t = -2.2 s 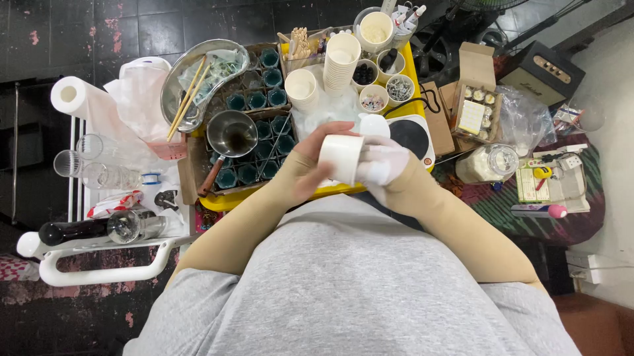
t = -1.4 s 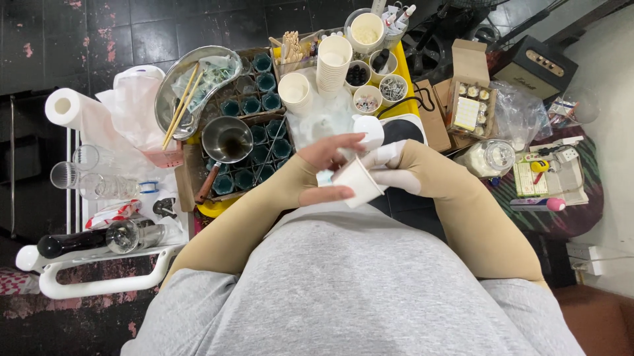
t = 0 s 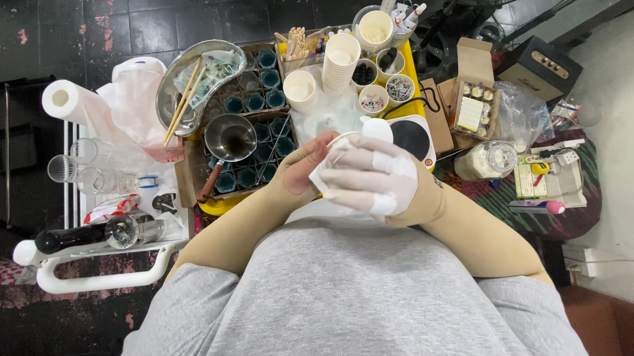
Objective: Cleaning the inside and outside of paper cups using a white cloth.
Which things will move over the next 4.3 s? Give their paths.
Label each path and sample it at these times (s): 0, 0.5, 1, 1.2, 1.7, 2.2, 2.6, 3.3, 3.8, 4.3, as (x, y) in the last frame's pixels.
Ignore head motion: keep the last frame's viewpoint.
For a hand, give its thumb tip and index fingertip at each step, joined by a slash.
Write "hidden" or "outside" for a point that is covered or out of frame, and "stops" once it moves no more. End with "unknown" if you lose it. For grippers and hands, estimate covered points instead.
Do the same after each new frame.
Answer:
white cloth: (330, 170) (364, 157) (380, 117) (368, 126) (445, 168) (414, 167) (404, 168) (421, 157) (352, 135) (349, 155)
white paper cup: (342, 153) (353, 154) (355, 145) (355, 144) (300, 84) (298, 89) stops
white paper cup: (343, 50) (343, 50) (343, 50) (343, 50) (343, 50) (343, 50) (340, 49) (340, 71) (342, 123) (348, 144)
left hand: (317, 141)/(345, 139) (336, 147)/(354, 147) (336, 162)/(340, 155) (346, 161)/(340, 173) (301, 105)/(308, 96) (313, 99)/(301, 81) (325, 75)/(335, 67) (334, 90)/(322, 87) (341, 155)/(348, 142) (343, 173)/(356, 150)
right hand: (342, 192)/(328, 189) (383, 173)/(367, 161) (389, 136)/(379, 112) (377, 150)/(357, 130) (462, 160)/(462, 131) (428, 177)/(413, 167) (419, 180)/(394, 171) (430, 161)/(427, 148) (373, 143)/(365, 130) (371, 158)/(361, 151)

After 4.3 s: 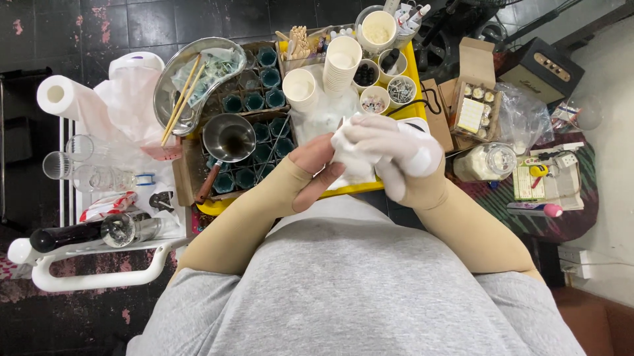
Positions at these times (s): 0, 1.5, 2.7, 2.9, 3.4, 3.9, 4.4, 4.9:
white cloth: (349, 148) (342, 168) (336, 174) (355, 152) (358, 148) (378, 124) (350, 146) (381, 131)
white paper cup: (349, 133) (355, 146) (338, 156) (343, 135) (335, 141) (314, 142) (328, 139) (325, 149)
left hand: (343, 167)/(356, 144) (331, 144)/(347, 137) (335, 151)/(319, 92) (324, 134)/(332, 103) (345, 163)/(327, 120) (330, 170)/(306, 124) (333, 146)/(321, 112) (340, 165)/(319, 158)
right hand: (371, 152)/(361, 144) (358, 199)/(347, 195) (344, 193)/(337, 153) (348, 169)/(347, 144) (361, 163)/(371, 108) (401, 120)/(403, 75) (352, 154)/(355, 104) (401, 127)/(401, 87)

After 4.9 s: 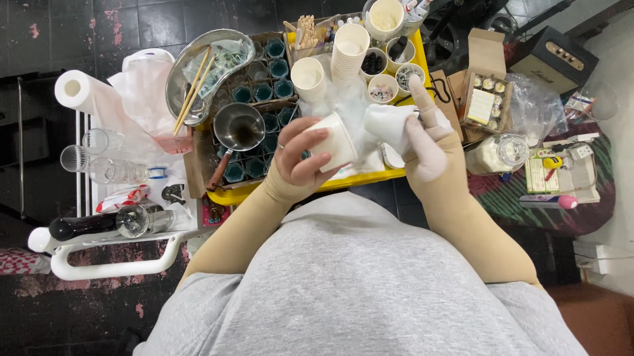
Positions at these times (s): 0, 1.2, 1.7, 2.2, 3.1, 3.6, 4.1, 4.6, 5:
white cloth: (388, 126) (413, 146) (438, 158) (414, 169) (437, 118) (370, 100) (372, 96) stops
white paper cup: (331, 142) (337, 140) (305, 62) (313, 76) stops
white paper cup: (352, 41) (352, 41) (352, 41) (350, 42) (319, 87) (344, 79) stops
white spray bottle: (389, 126) (389, 126) (389, 126) (389, 126) (389, 126) (389, 126) (389, 126) (377, 142) (380, 139)
left hand: (347, 160)/(326, 154) (336, 165)/(341, 127) (307, 89)/(314, 67) (338, 76)/(349, 57) (309, 98)/(285, 81) (360, 116)/(351, 106) (354, 99)/(348, 103) stops
right hand: (409, 121)/(409, 81) (429, 131)/(415, 99) (454, 145)/(446, 125) (421, 157)/(410, 143) (450, 115)/(452, 89) (371, 109)/(370, 85) (365, 176)/(399, 114) (348, 159)/(362, 123) (350, 161)/(364, 132)

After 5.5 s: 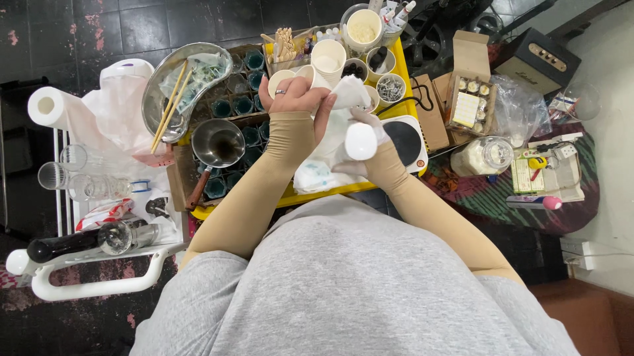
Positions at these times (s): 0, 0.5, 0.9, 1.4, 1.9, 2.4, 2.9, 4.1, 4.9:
white cloth: (351, 94) (347, 123) (366, 87) (331, 150) (344, 142) (346, 137) (319, 171) (344, 150) (349, 152)
white paper cup: (311, 79) (308, 96) (310, 120) (320, 135) (313, 125) (323, 134) (328, 148) (311, 128) (321, 159)
left hand: (331, 99)/(328, 102) (326, 125)/(319, 128) (309, 135)/(305, 104) (318, 152)/(281, 93) (298, 142)/(299, 141) (311, 139)/(277, 84) (311, 142)/(312, 97) (282, 128)/(296, 101) (324, 183)/(319, 147)
right hand: (334, 171)/(355, 113) (353, 139)/(353, 96) (364, 97)/(361, 75) (345, 168)/(329, 142) (345, 133)/(325, 119) (362, 124)/(346, 100) (351, 209)/(334, 202) (358, 138)/(348, 117) (338, 171)/(324, 161)

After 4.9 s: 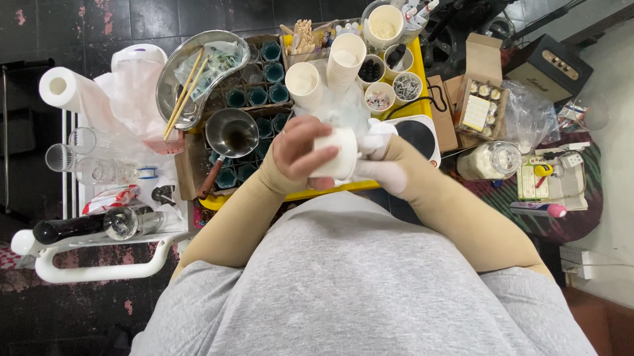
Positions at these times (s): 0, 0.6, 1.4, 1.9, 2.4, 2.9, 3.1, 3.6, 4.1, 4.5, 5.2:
white cloth: (363, 148) (367, 150) (362, 152) (384, 147) (427, 157) (429, 158) (428, 161) (430, 165) (423, 116) (339, 100) (325, 164)
white paper cup: (335, 154) (339, 140) (338, 150) (321, 126) (286, 74) (315, 76) (327, 76) stops
white paper cup: (348, 51) (348, 51) (348, 51) (348, 51) (348, 51) (348, 51) (340, 50) (351, 29) (301, 144) (280, 146) (329, 179)
left hand: (337, 179)/(335, 141) (338, 158)/(329, 95) (351, 182)/(319, 86) (344, 155)/(308, 115) (304, 84)/(278, 66) (319, 84)/(307, 47) (320, 83)/(328, 65) (328, 61)/(312, 64) (315, 144)/(300, 110) (322, 151)/(315, 147) (314, 150)/(342, 148)
right hand: (351, 167)/(337, 157) (349, 166)/(331, 161) (360, 172)/(348, 172) (408, 144)/(381, 126) (451, 158)/(436, 137) (451, 156)/(435, 138) (449, 158)/(434, 142) (450, 161)/(435, 143) (448, 122)/(431, 104) (348, 113)/(341, 97) (337, 181)/(324, 174)

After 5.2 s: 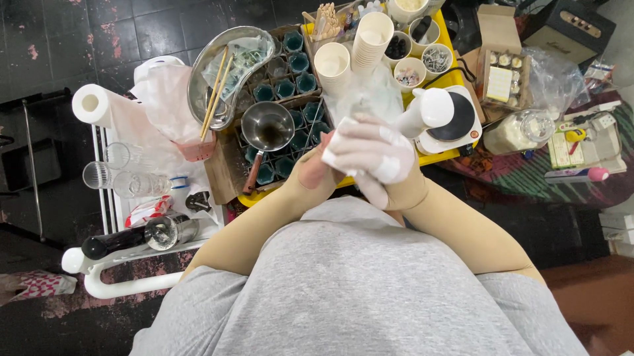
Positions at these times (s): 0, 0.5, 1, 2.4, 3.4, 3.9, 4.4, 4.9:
white cloth: (337, 146) (395, 119) (389, 120) (351, 173) (323, 148) (316, 160) (324, 163) (333, 156)
white paper cup: (339, 150) (373, 153) (360, 143) (295, 143) (244, 171) (214, 176) (243, 186) (277, 189)
left hand: (326, 136)/(353, 132) (340, 146)/(360, 138) (333, 152)/(346, 139) (318, 147)/(307, 105) (323, 183)/(303, 155) (299, 165)/(280, 129) (246, 192)/(237, 108) (327, 192)/(303, 155)
right hand: (350, 162)/(337, 156) (415, 126)/(404, 116) (396, 133)/(394, 117) (360, 172)/(343, 163) (319, 163)/(299, 152) (313, 166)/(296, 161) (320, 169)/(289, 173) (322, 170)/(307, 162)

